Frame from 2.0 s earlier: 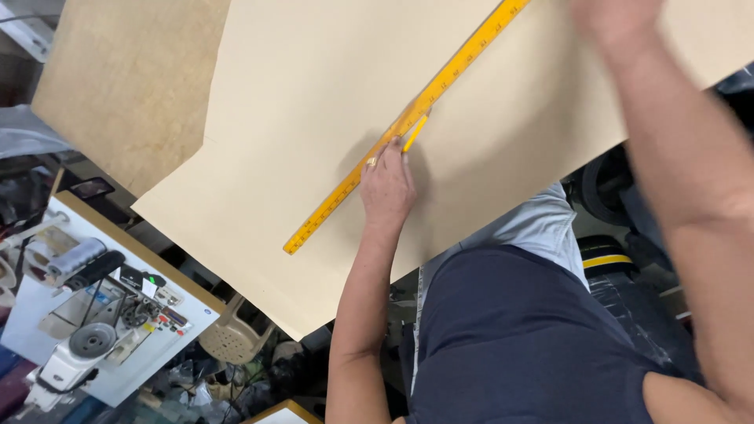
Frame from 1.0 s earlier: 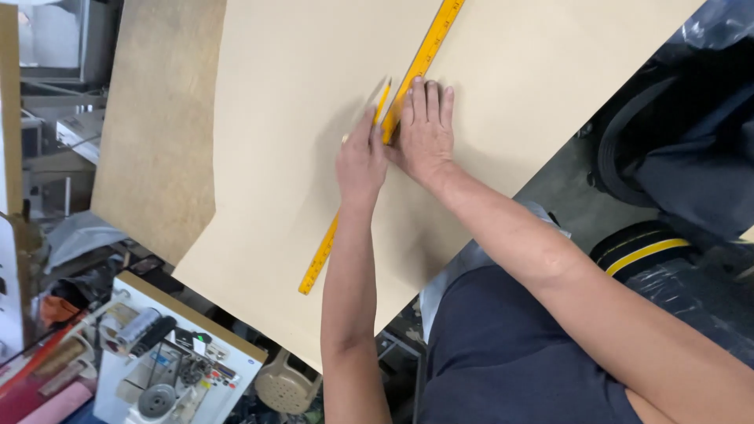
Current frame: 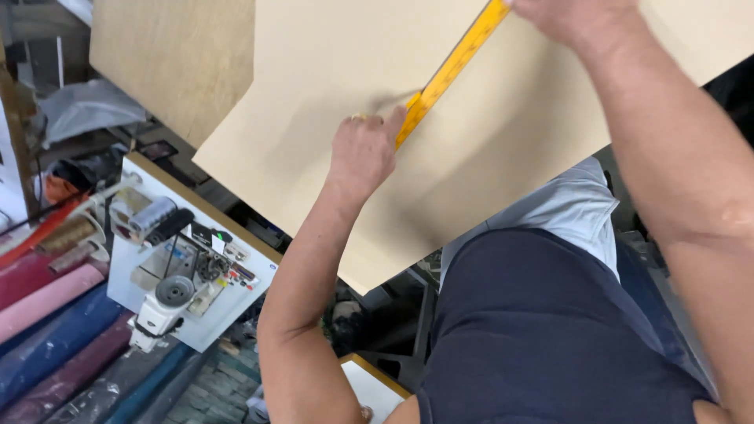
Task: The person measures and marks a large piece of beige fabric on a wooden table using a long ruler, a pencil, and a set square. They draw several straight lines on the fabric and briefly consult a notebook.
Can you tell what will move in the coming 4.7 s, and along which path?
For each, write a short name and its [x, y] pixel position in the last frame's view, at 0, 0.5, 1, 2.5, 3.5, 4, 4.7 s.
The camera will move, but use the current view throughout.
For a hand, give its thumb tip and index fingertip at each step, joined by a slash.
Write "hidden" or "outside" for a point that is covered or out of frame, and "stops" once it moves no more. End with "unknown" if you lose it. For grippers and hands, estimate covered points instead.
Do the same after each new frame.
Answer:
long yellow ruler: [483, 26] [444, 80] [421, 89] [409, 120] [407, 122] [358, 158] [383, 101]
yellow pencil: [409, 104] [358, 185] [366, 182] [340, 189] [306, 200] [315, 219] [418, 200]
large beige sheet: [430, 82] [430, 82] [430, 82] [430, 82] [430, 82] [430, 82] [413, 46]
left hand: [376, 138]/[396, 115] [350, 205]/[351, 195] [355, 201]/[352, 197] [316, 212]/[329, 191] [304, 223]/[307, 214] [310, 240]/[312, 225] [336, 225]/[334, 205]

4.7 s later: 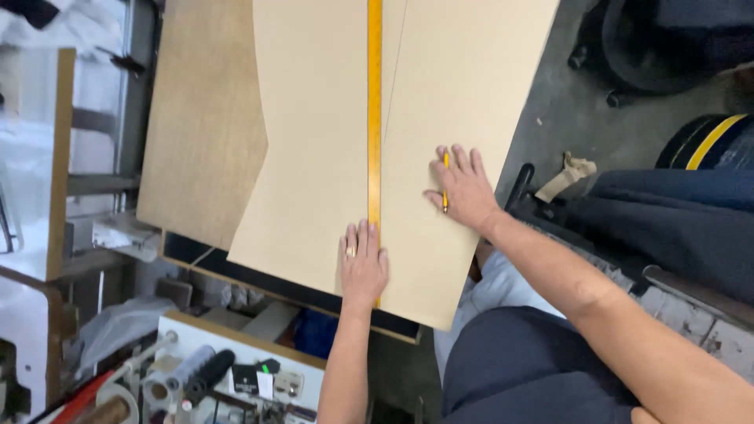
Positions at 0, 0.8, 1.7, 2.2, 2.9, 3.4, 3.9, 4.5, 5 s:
long yellow ruler: [375, 106] [375, 166] [380, 160] [381, 160] [382, 135] [385, 126] [385, 122] [386, 114] [386, 112]
yellow pencil: [445, 181] [440, 201] [427, 229] [424, 219] [413, 202] stops
large beige sheet: [383, 118] [391, 180] [391, 123] stops
left hand: [383, 250]/[373, 224] [369, 247]/[362, 210] [371, 250]/[373, 198] [372, 250]/[373, 197] [371, 248]/[373, 195] [377, 244]/[373, 191] [378, 217]/[379, 163] stops
right hand: [426, 196]/[434, 162] [426, 214]/[431, 183] [409, 235]/[414, 207] [410, 220]/[409, 197] [404, 202]/[403, 184] stops

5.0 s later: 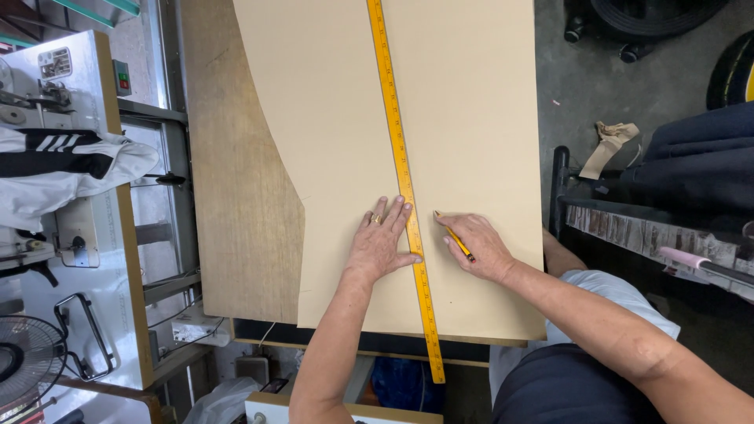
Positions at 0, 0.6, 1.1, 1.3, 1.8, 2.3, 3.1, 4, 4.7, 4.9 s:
long yellow ruler: [399, 159] [405, 182] [408, 192] [407, 186] [409, 195] [413, 217] [396, 231] [333, 99] [325, 77] [325, 77]
yellow pencil: [456, 238] [457, 236] [453, 238] [444, 232] [428, 219] [488, 337] [480, 203] [457, 32] outside outside
large beige sheet: [401, 130] [401, 130] [401, 130] [401, 130] [401, 130] [401, 130] [401, 130] [387, 91] [384, 87] [385, 79]
left hand: [423, 261]/[407, 207] [423, 261]/[409, 207] [425, 261]/[408, 208] [422, 262]/[409, 208] [424, 264]/[410, 210] [422, 265]/[411, 209] [403, 310]/[407, 310] [381, 212]/[354, 207] [397, 92]/[368, 103] outside
right hand: [444, 239]/[437, 221] [447, 240]/[439, 218] [445, 243]/[437, 223] [437, 239]/[429, 219] [424, 218]/[415, 199] [477, 340]/[466, 335] [479, 224]/[462, 198] [462, 55]/[437, 28] outside outside

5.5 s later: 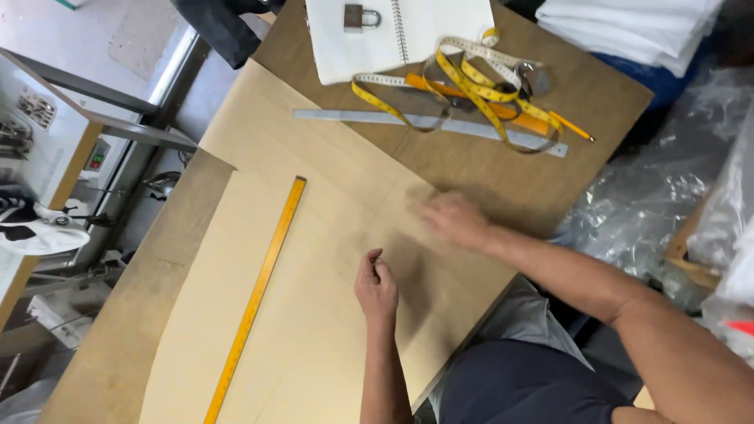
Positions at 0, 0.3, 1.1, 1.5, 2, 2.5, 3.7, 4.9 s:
yellow pencil: hidden hidden outside outside outside outside [401, 103] [333, 274]
spiral notebook: [398, 21] [398, 21] [398, 0] [396, 12] [399, 14] [393, 32] [325, 224] [319, 232]
brown padlock: [359, 16] [359, 16] [359, 16] [359, 16] [359, 16] [359, 16] [396, 109] [401, 105]
left hand: [376, 263]/[380, 254] [394, 218]/[394, 206] [347, 61]/[319, 52] [349, 59]/[313, 55] [348, 53]/[316, 58] [332, 75]/[330, 92] [312, 303]/[307, 310] [306, 309]/[311, 292]
right hand: [421, 222]/[419, 210] [435, 141]/[440, 133] outside outside outside outside [398, 125]/[383, 100] [321, 288]/[319, 268]

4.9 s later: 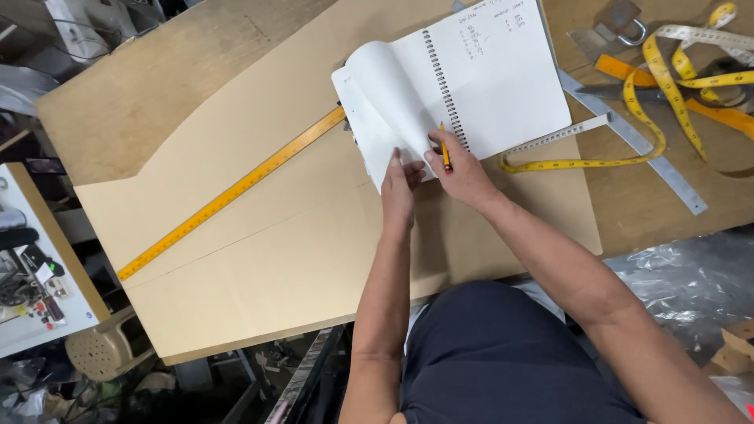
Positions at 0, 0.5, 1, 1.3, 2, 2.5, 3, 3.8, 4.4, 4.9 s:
yellow pencil: [444, 146] [461, 147] [518, 105] [550, 86] [573, 65] [572, 77] [587, 73] [610, 43] [582, 67] [639, 12]
spiral notebook: [448, 97] [441, 89] [439, 93] [440, 93] [438, 102] [438, 102] [438, 104] [471, 23] [505, 49] [505, 47]
brown padlock: [624, 21] [624, 21] [624, 21] [624, 21] [624, 21] [624, 21] [624, 21] [624, 21] [624, 21] [631, 5]
left hand: [391, 161]/[395, 149] [418, 148]/[415, 142] [492, 127]/[475, 138] [525, 127]/[508, 127] [406, 171]/[384, 156] [386, 160]/[370, 165] [457, 182]/[423, 149] [446, 106]/[446, 83] [504, 79]/[518, 79] [511, 88]/[495, 80]
right hand: [426, 151]/[430, 131] [446, 148]/[441, 132] [487, 101]/[489, 96] [520, 77]/[517, 83] [558, 63]/[561, 48] [549, 80]/[568, 59] [561, 68]/[551, 67] [579, 22]/[575, 25] [566, 58]/[578, 59] [624, 29]/[624, 1]

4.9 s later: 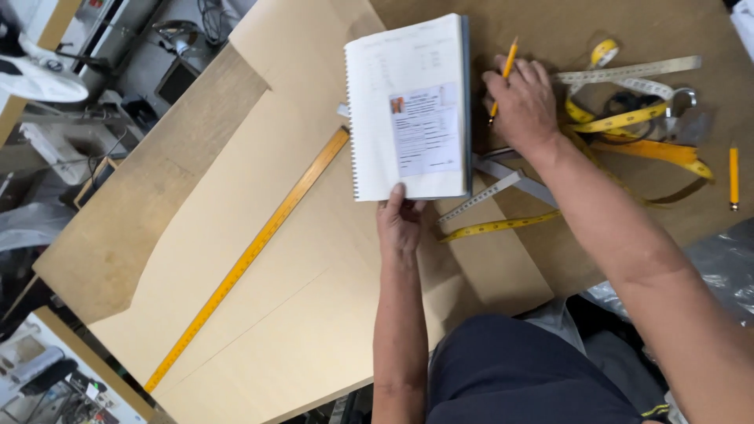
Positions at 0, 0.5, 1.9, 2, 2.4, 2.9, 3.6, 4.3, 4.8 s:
yellow pencil: [503, 80] [559, 92] [558, 27] [543, 26] [534, 23] [461, 242] [443, 262] [459, 230] [434, 278]
spiral notebook: [409, 111] [442, 15] outside outside outside outside outside hidden hidden
brown padlock: [500, 66] [543, 97] [535, 37] [517, 36] [512, 39] [530, 44] [530, 44] hidden hidden
left hand: [402, 185]/[393, 169] [452, 73]/[457, 81] [414, 252]/[395, 230] [414, 253]/[397, 231] [414, 254]/[396, 232] [415, 254]/[395, 231] [367, 341]/[354, 321] [343, 339]/[335, 320] [257, 323]/[239, 306]
right hand: [496, 96]/[484, 74] [520, 113]/[542, 82] [519, 49]/[538, 28] [500, 50]/[517, 24] [503, 47]/[516, 24] [445, 253]/[443, 230] [427, 272]/[431, 249] [444, 234]/[456, 207] [428, 297]/[423, 267]

